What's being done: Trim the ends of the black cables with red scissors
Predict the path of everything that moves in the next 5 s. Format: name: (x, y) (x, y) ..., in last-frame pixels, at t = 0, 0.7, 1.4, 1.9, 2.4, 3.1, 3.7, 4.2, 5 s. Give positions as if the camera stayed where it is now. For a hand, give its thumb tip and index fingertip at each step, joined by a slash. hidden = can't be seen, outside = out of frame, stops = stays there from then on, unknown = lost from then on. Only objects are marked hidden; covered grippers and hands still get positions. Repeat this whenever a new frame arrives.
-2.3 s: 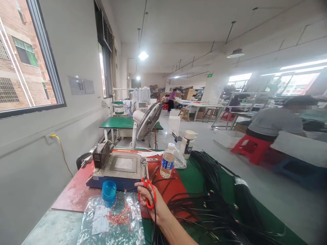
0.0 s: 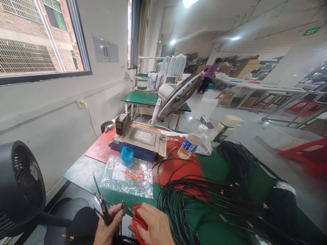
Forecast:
red scissors: (135, 218) (136, 218) (137, 219) (136, 220) (137, 220) (143, 212) (136, 219) stops
single black cable: (122, 209) (123, 208) (122, 209) (123, 209) (124, 209) (122, 209) (123, 215) (123, 219) (124, 216)
left hand: (123, 209)/(124, 203) (124, 209)/(124, 204) (124, 210)/(124, 204) (124, 210)/(124, 205) (124, 210)/(125, 205) (122, 207)/(125, 206) (114, 203)/(125, 210) (115, 203)/(124, 213) (119, 204)/(124, 207)
right hand: (133, 220)/(139, 223) (133, 217)/(140, 223) (132, 218)/(140, 224) (135, 219)/(143, 227) (140, 220)/(145, 228) (132, 216)/(134, 220) (125, 227)/(126, 230) (125, 229)/(128, 235) (126, 229)/(128, 234)

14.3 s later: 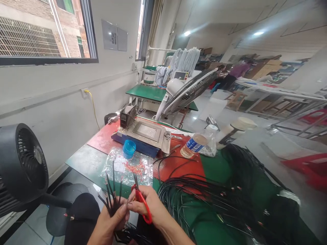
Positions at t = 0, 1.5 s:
bunch of black cables: (112, 206) (107, 201)
single black cable: (126, 207) (124, 196)
left hand: (128, 202)/(129, 208) (123, 196)/(125, 201)
right hand: (127, 208)/(128, 206) (141, 202)/(141, 200)

